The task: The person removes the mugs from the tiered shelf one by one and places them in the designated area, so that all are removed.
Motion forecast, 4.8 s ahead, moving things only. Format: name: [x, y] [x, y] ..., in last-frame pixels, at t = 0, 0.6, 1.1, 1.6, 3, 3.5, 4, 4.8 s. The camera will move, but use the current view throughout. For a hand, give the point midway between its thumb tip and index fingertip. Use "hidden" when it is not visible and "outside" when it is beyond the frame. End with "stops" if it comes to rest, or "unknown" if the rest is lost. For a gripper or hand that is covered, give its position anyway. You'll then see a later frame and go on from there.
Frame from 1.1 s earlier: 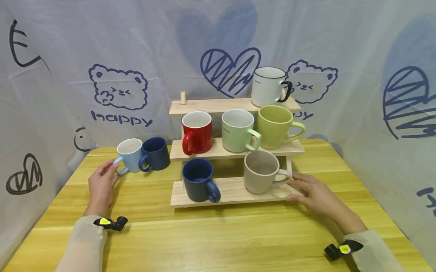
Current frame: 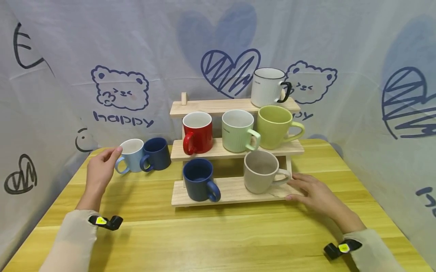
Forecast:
left hand: [122, 147] [143, 131] [172, 115] [201, 107] [269, 90] [286, 87] [291, 89] [278, 91]

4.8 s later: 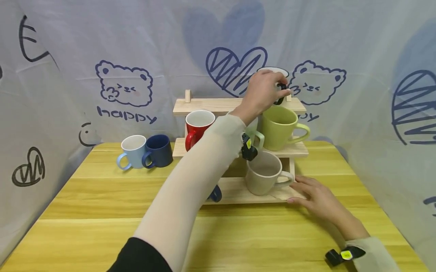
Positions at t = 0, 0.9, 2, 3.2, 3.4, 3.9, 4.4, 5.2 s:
white mug with black rim and handle: [272, 85] [268, 86] [264, 86] [245, 82] [239, 81] [222, 80] [200, 78] [159, 78]
left hand: [285, 91] [263, 89] [250, 87] [226, 78] [219, 77] [201, 76] [179, 76] [138, 76]

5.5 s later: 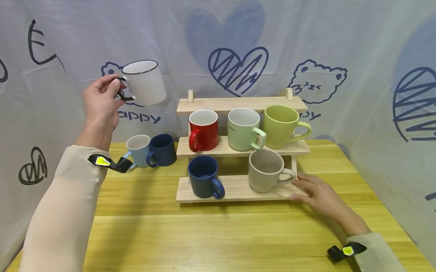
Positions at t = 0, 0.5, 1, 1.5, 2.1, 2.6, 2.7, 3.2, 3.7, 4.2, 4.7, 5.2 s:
white mug with black rim and handle: [144, 83] [120, 96] [103, 109] [96, 126] [103, 142] [111, 148] [113, 149] [116, 152] [121, 152] stops
left hand: [125, 81] [101, 95] [84, 111] [79, 129] [89, 145] [98, 152] [99, 153] [105, 155] [110, 155] [108, 155] [102, 151] [108, 148]

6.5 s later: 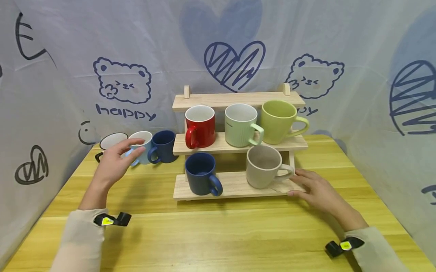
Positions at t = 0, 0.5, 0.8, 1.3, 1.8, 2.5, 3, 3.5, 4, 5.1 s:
red mug with white interior: [200, 126] [200, 126] [200, 126] [200, 126] [200, 127] [200, 128] [200, 128] [197, 131] [179, 121] [122, 123]
left hand: [147, 144] [162, 144] [171, 141] [190, 137] [190, 136] [183, 133] [185, 132] [181, 130] [162, 122] [105, 124]

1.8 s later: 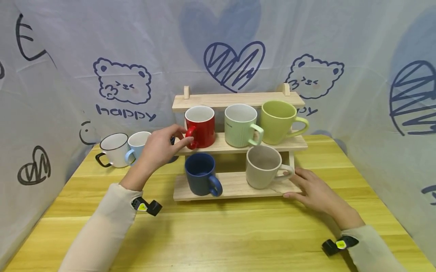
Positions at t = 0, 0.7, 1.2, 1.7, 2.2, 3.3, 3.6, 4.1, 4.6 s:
red mug with white interior: [200, 127] [200, 128] [200, 128] [197, 131] [179, 121] [121, 123] [104, 125] [84, 129] [78, 133]
left hand: [190, 137] [183, 133] [185, 132] [181, 130] [162, 122] [105, 124] [90, 126] [71, 132] [66, 136]

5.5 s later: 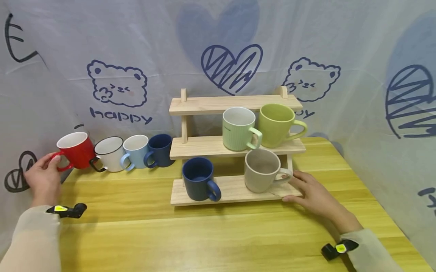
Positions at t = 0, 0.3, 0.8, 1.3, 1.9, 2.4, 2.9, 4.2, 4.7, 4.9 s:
red mug with white interior: [77, 150] [81, 153] [85, 155] stops
left hand: [68, 152] [72, 155] [75, 159] [76, 159] [76, 149] [102, 145] [123, 145] [184, 147] [209, 147] [220, 145]

